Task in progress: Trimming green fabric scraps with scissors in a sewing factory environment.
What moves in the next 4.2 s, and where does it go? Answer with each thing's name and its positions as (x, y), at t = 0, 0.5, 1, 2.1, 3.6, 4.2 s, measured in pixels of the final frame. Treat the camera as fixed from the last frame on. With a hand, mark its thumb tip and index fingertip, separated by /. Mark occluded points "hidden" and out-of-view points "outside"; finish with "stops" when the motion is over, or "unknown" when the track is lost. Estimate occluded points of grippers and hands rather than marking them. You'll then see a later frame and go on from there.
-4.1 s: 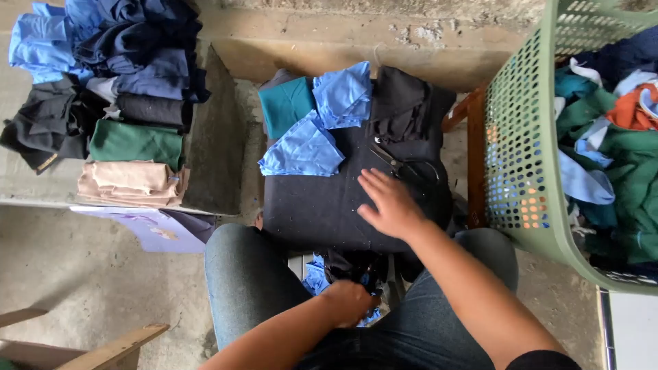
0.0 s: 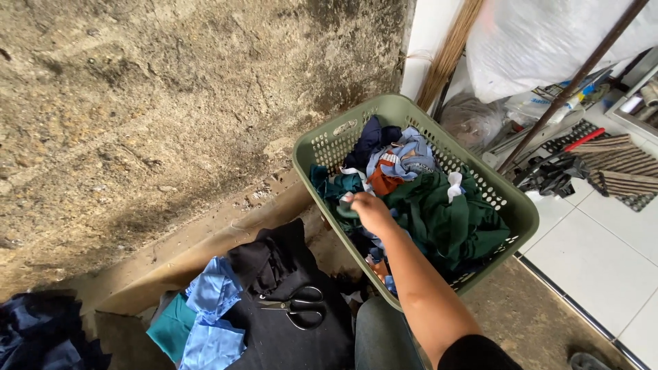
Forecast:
dark green fabric strip: (347, 209) (321, 287) outside outside outside (280, 348)
right hand: (356, 205)/(349, 207) (290, 320)/(277, 325) outside outside/(276, 364) (281, 346)/(270, 319) (269, 280)/(263, 267)

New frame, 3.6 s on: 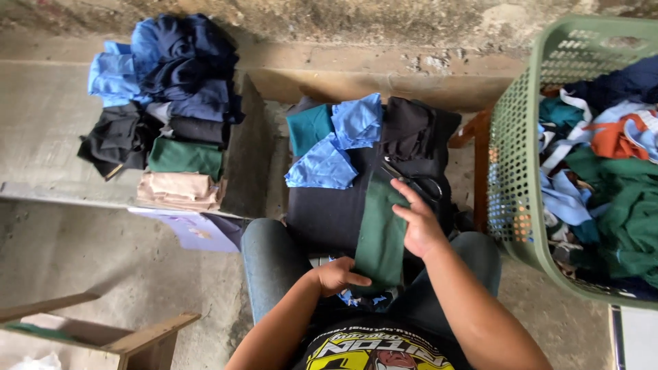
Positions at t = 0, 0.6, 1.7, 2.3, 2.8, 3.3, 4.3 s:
dark green fabric strip: (381, 231) (392, 207) (366, 228) (362, 239) (358, 235) (349, 240) (212, 178)
left hand: (377, 287)/(382, 275) (370, 266)/(374, 260) (364, 240)/(362, 238) (357, 238)/(356, 238) (344, 234)/(330, 203) (334, 237)/(335, 230) (201, 189)/(212, 170)
right hand: (396, 206)/(397, 180) (427, 148)/(429, 132) (378, 228)/(387, 234) (368, 246)/(370, 236) (378, 239)/(378, 221) (357, 243)/(362, 236) (328, 253)/(315, 213)

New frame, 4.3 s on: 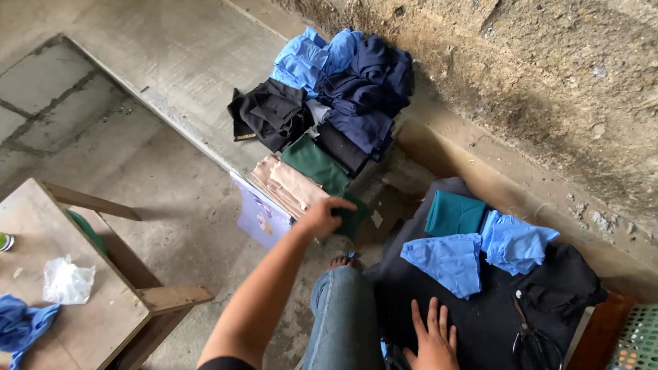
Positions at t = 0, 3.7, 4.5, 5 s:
right hand: (404, 351)/(414, 301) outside outside outside

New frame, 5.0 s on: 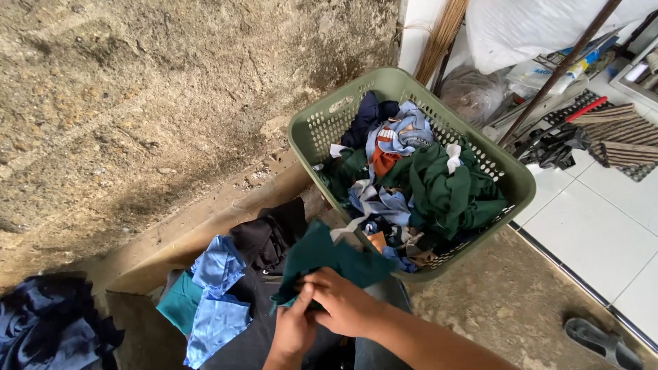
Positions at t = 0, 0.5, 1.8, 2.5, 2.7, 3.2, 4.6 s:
large teal fabric piece: (327, 257) (258, 290) (307, 343) (239, 296) (239, 312) stops
small jagged teal fabric piece: hidden (293, 307) outside outside outside outside outside
dark teal fabric scrap: (370, 267) (355, 219) (388, 217) stops
white fabric strip: (350, 226) hidden (399, 188) stops
left hand: (305, 286)/(311, 268) (225, 318)/(241, 293) (240, 360)/(249, 360) outside outside (167, 351)/(181, 340) outside
right hand: (311, 309)/(301, 299) (397, 203)/(391, 192) (312, 323)/(304, 323) (252, 271)/(262, 280) (288, 295)/(299, 276) (258, 369)/outside (265, 349)/(261, 341)

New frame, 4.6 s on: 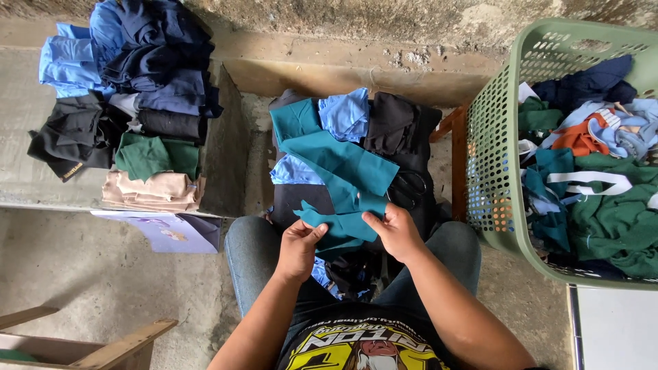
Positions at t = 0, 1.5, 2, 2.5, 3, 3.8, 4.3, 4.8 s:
black scissors: (405, 185) (405, 185) (405, 185) (405, 185) (405, 185) (407, 185) (422, 206) (401, 255)
small jagged teal fabric piece: (341, 226) (340, 231) (347, 233) (352, 228) (357, 228) (343, 248) (338, 255) (336, 261)
left hand: (327, 226)/(323, 227) (305, 225)/(311, 228) (332, 235)/(325, 234) (333, 233)/(329, 219) (337, 230)/(332, 214) (345, 245)/(347, 227) (342, 255)/(354, 234) (338, 264)/(355, 242)
right hand: (365, 214)/(362, 205) (367, 217)/(367, 209) (368, 216)/(369, 206) (365, 216)/(369, 205) (372, 219)/(374, 210) (400, 198)/(407, 186) (433, 225)/(432, 209) (414, 293)/(404, 257)

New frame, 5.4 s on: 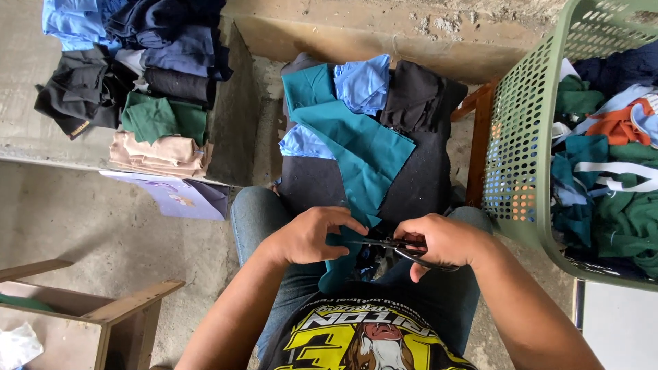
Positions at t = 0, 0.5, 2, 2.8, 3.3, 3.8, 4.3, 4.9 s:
black scissors: (399, 245) (395, 249) (415, 194) (421, 193) stops
small jagged teal fabric piece: (344, 250) (343, 254) (334, 276) (358, 236) (362, 221) (371, 223) (362, 225) (362, 234)
left hand: (348, 252)/(369, 229) (347, 251)/(367, 229) (332, 273)/(359, 239) (340, 244)/(347, 202) (332, 230)/(322, 198) (361, 227)/(357, 215) (355, 228)/(354, 206) (362, 240)/(370, 218)
right hand: (408, 287)/(398, 251) (409, 289)/(395, 255) (405, 199)/(424, 205) (369, 209)/(358, 215) (372, 208)/(376, 213) (379, 209)/(382, 215) (372, 229)/(377, 209) (370, 237)/(380, 214)

